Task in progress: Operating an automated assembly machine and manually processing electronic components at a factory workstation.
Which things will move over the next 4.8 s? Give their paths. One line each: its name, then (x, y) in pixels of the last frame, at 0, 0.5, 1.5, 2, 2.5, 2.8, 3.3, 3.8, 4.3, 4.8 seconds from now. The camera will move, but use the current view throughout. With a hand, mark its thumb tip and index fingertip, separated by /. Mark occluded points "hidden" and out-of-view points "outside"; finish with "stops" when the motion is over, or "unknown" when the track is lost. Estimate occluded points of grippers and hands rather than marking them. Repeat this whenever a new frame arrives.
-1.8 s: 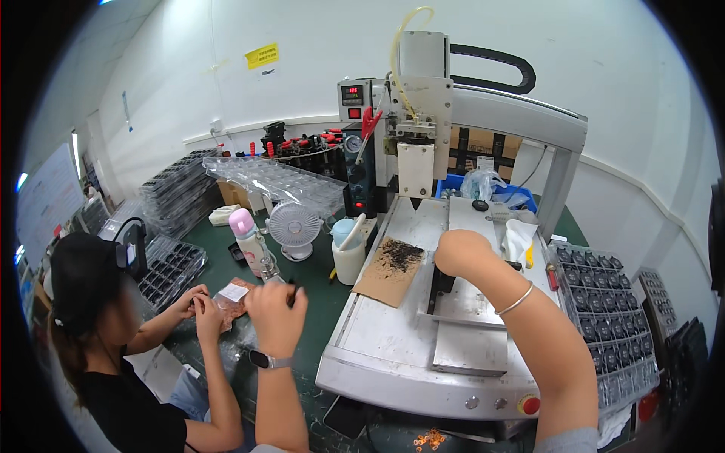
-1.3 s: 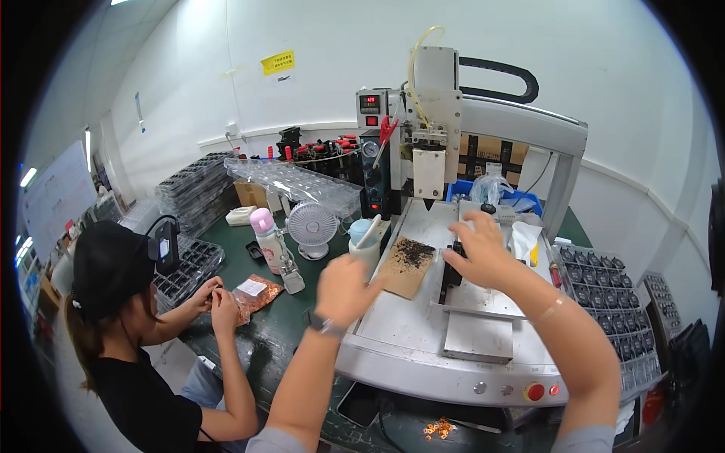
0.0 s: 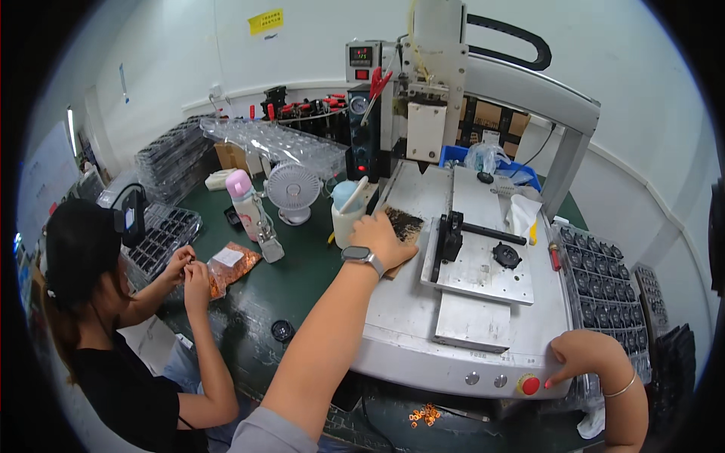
brown cardboard with black residue: (400, 234) (399, 233) (403, 229) (404, 228) (378, 238) stops
round black plastic component: (453, 239) (453, 239) (453, 239) (453, 239) (453, 239) (453, 239) (452, 240) (450, 242) (449, 244) (449, 262)
round black plastic component: (506, 256) (506, 256) (494, 226) (496, 226) (477, 246) (473, 248) (470, 249) (471, 249) (463, 252) (464, 254)
left hand: (413, 247)/(374, 220) (411, 253)/(377, 218) (411, 255)/(377, 221) (412, 252)/(377, 220) (441, 236)/(430, 218) (447, 237)/(443, 222) (452, 243)/(446, 232) (457, 225)/(446, 230) (451, 238)/(442, 244) (451, 259)/(442, 265)
right hand: (548, 389)/(566, 362) (534, 362)/(543, 339) (488, 228)/(492, 220) (491, 229)/(493, 219) (472, 256)/(470, 231) (469, 258)/(467, 231) (467, 258)/(467, 230) (467, 260)/(467, 238) (456, 260)/(455, 238) (458, 261)/(457, 234)

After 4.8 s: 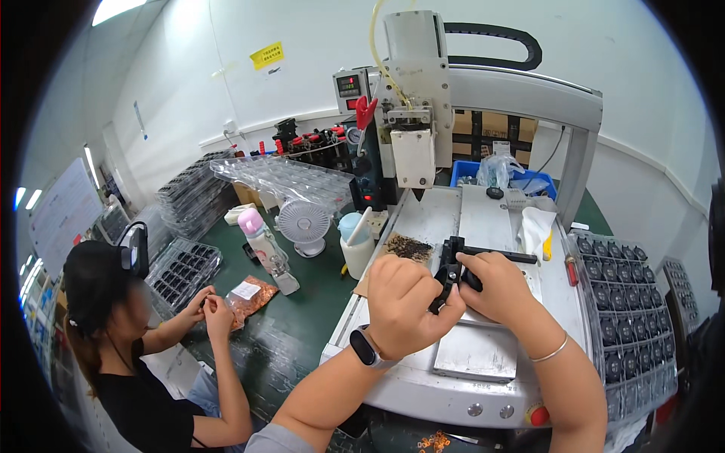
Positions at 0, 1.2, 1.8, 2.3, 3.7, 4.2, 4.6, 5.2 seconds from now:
brown cardboard with black residue: (397, 256) (397, 256) (397, 256) (397, 256) (397, 256) (420, 263) (406, 268) (406, 268)
round black plastic component: (439, 294) (301, 358) (296, 375) (296, 375) (296, 375) hidden hidden hidden
round black plastic component: (470, 279) (450, 268) hidden hidden hidden (454, 261) stops
left hand: (446, 289)/(434, 298) (305, 352)/(289, 338) (462, 248)/(453, 222) (479, 260)/(476, 231) (464, 253)/(460, 230) (426, 273)/(397, 247) (420, 273)/(390, 235) (415, 276)/(385, 238)
right hand: (465, 286)/(462, 258) (458, 239)/(459, 239) (446, 255)/(449, 244) (450, 274)/(447, 243) (455, 286)/(454, 245) (447, 432)/(451, 398) (596, 430)/(622, 416) (563, 422)/(602, 404)

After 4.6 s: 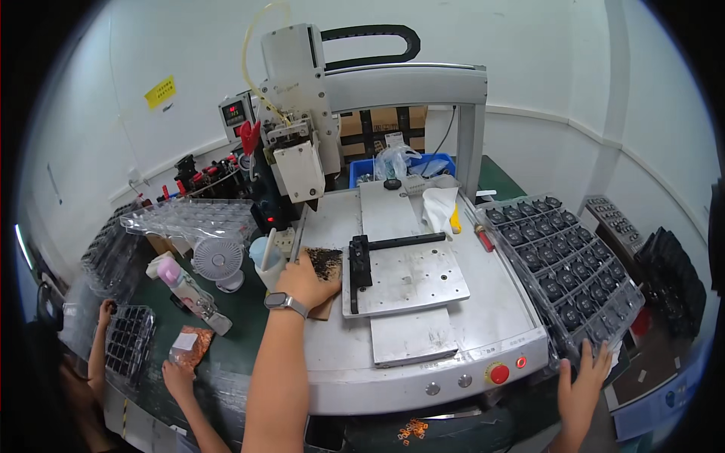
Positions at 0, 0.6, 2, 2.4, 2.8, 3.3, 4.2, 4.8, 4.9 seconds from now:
brown cardboard with black residue: (324, 277) (324, 277) (321, 246) (311, 247) (306, 238) (323, 278) (286, 284) stops
round black plastic component: hidden hidden hidden hidden hidden (561, 301) (396, 220) (381, 248) (383, 257)
left hand: (337, 279)/(299, 251) (333, 284)/(295, 255) (331, 232)/(313, 251) (322, 230)/(328, 249) (317, 234)/(312, 238) (334, 274)/(296, 253) (332, 276)/(322, 259) (354, 260)/(344, 254) (360, 256)/(350, 254)
right hand: (570, 366)/(591, 344) (531, 371)/(563, 342) (428, 411)/(442, 389) (508, 389)/(524, 361) (528, 388)/(531, 362) (554, 311)/(560, 296) (391, 236)/(405, 217) (384, 265)/(375, 233) (386, 276)/(372, 246)

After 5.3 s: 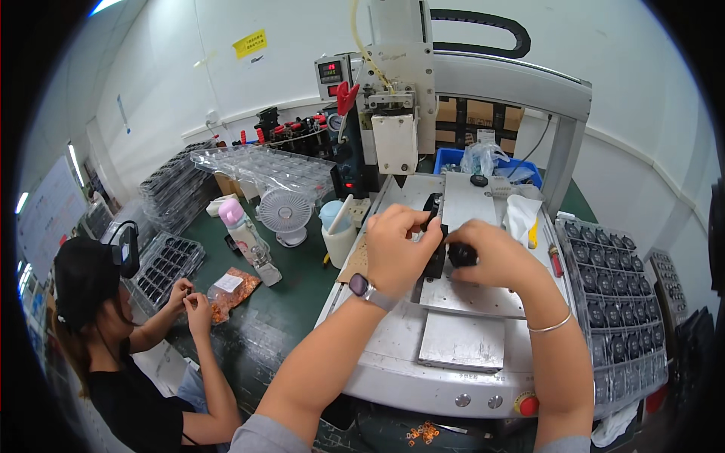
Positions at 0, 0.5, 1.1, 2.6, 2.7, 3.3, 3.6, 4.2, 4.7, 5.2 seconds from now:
brown cardboard with black residue: (355, 260) (355, 260) (355, 260) (385, 237) (384, 232) (385, 253) (397, 254) (366, 259) stops
round black plastic component: (432, 219) (418, 231) (268, 286) (261, 363) (261, 363) (261, 363) (261, 363) (261, 363) hidden hidden
round black plastic component: (461, 255) (437, 224) (435, 252) (432, 240) (432, 240) (432, 240) (432, 240) (432, 240) (432, 240) (439, 251)
round black plastic component: hidden hidden hidden hidden hidden hidden (620, 341) (614, 312) (637, 327) (458, 254)
left hand: (437, 226)/(429, 224) (431, 237)/(421, 234) (274, 291)/(266, 294) (401, 258)/(363, 232) (401, 252)/(362, 227) (390, 258)/(356, 231) (404, 262)/(373, 232) (409, 270)/(382, 245) (406, 257)/(393, 232) (443, 250)/(432, 248)
right hand: (459, 273)/(453, 239) (438, 235)/(439, 211) (435, 244)/(442, 231) (528, 418)/(555, 395) (528, 417)/(555, 395) (587, 396)/(603, 376) (616, 357)/(624, 339) (617, 321)/(624, 313) (630, 343)/(635, 318) (456, 274)/(452, 246)

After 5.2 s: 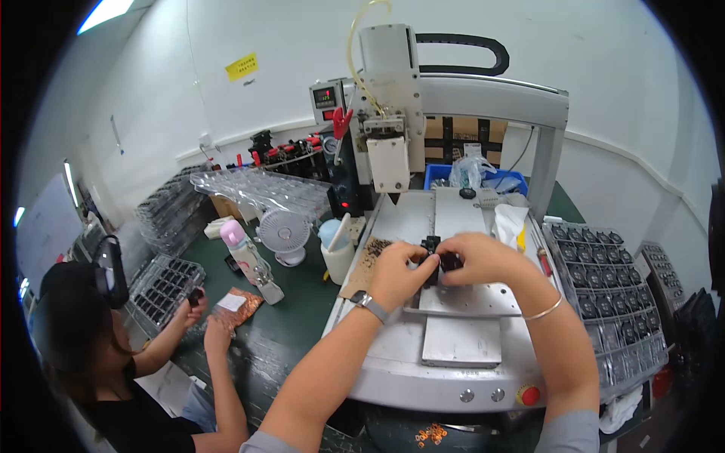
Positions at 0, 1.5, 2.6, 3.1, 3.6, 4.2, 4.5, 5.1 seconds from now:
brown cardboard with black residue: (366, 264) (366, 264) (366, 264) (392, 262) (378, 234) (381, 255) (391, 260) (377, 256)
round black plastic component: (432, 259) (335, 293) (269, 371) stops
round black plastic component: (450, 263) (423, 256) (426, 263) (422, 263) (427, 248) stops
left hand: (435, 260)/(425, 259) (360, 290)/(349, 294) (403, 304)/(388, 278) (402, 268)/(370, 240) (400, 246)/(365, 230) (397, 270)/(367, 250) (400, 272)/(369, 246) (403, 270)/(374, 243)
right hand: (449, 280)/(443, 255) (438, 239)/(436, 229) (437, 254)/(440, 238) (434, 255)/(437, 245) (543, 352)/(547, 333) (556, 384)/(571, 367) (615, 293)/(620, 292) (627, 314)/(630, 297)

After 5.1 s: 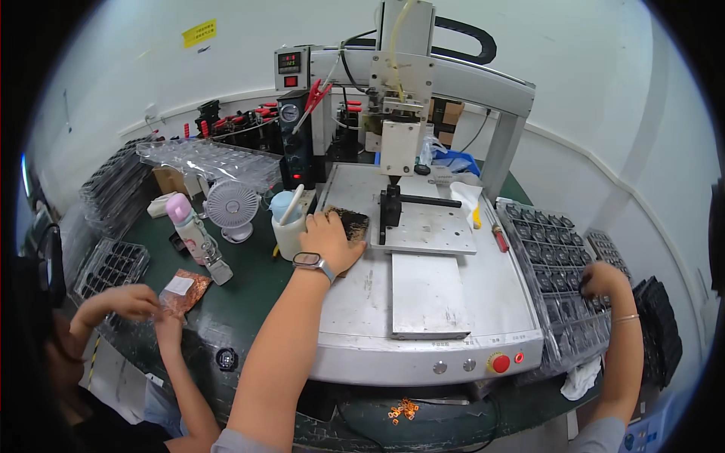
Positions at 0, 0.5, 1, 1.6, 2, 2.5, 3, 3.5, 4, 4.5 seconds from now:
brown cardboard with black residue: (349, 230) (349, 230) (349, 230) (349, 230) (349, 230) (349, 230) (349, 230) (349, 230) (349, 230) (341, 249)
round black plastic component: (392, 207) (392, 207) (392, 207) (405, 224) (411, 202) (423, 227) (423, 228) (370, 220) (231, 370) (231, 392)
round black plastic component: (588, 285) (433, 203) (426, 211) (412, 242) (411, 240) (406, 217) (401, 226) (388, 236) stops
left hand: (360, 245)/(329, 217) (360, 243)/(339, 217) (383, 235)/(371, 221) (393, 224)/(386, 225) (393, 214)/(387, 212) (407, 241)/(401, 231) (407, 245)/(400, 239) (354, 240)/(343, 236) (234, 368)/(228, 375) (335, 210)/(317, 204)
right hand: (581, 291)/(583, 275) (439, 199)/(432, 185) (414, 225)/(421, 197) (410, 262)/(402, 232) (407, 260)/(400, 233) (402, 223)/(408, 195) (389, 232)/(390, 203) (386, 233)/(389, 215) (389, 233)/(388, 217) (455, 301)/(449, 263)

